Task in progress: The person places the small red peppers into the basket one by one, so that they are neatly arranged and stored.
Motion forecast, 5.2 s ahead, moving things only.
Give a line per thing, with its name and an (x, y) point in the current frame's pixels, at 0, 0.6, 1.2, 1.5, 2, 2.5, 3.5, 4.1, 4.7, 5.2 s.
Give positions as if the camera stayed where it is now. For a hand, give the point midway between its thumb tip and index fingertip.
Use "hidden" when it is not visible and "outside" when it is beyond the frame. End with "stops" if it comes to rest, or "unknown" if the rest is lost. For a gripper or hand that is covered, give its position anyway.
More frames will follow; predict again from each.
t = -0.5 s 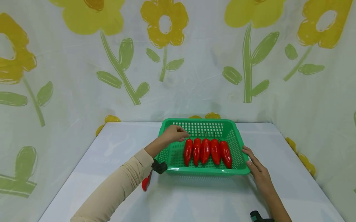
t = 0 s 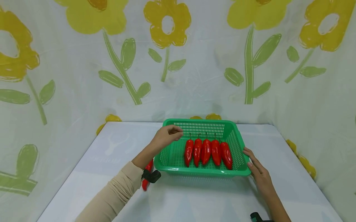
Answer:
small red pepper: (147, 173) (147, 173) (147, 173) (147, 173) (147, 173) (147, 173) (147, 173) (147, 173) (142, 174) (138, 167)
left hand: (181, 133) (168, 130) (158, 137) (156, 141) (152, 146) (150, 152) (145, 160) (145, 167) (144, 168) (138, 161)

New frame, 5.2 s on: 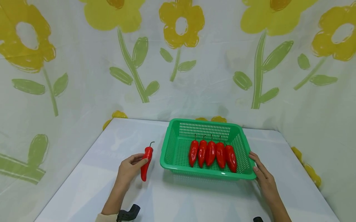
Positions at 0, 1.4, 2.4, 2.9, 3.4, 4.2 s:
small red pepper: (146, 163) (167, 136) (182, 138) (185, 142) (185, 146) (185, 151)
left hand: (144, 158) (165, 131) (181, 134) (184, 138) (183, 141) (183, 144)

